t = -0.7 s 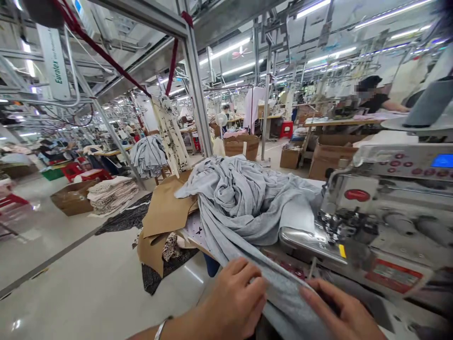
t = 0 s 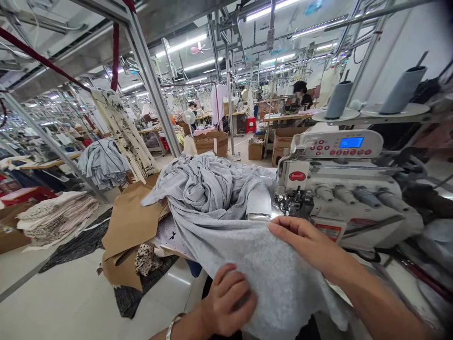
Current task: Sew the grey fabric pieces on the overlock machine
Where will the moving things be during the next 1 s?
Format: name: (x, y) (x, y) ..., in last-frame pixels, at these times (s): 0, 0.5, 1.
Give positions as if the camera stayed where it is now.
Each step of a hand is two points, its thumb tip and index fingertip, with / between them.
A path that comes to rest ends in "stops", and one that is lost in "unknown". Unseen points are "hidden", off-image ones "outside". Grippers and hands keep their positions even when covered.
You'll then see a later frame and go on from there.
grey fabric piece: (262, 269) (261, 272) (285, 273)
left hand: (248, 299)/(255, 300) (266, 246)/(247, 259) (273, 243)/(278, 250)
right hand: (267, 225)/(270, 239) (290, 265)/(273, 248) (314, 236)/(307, 254)

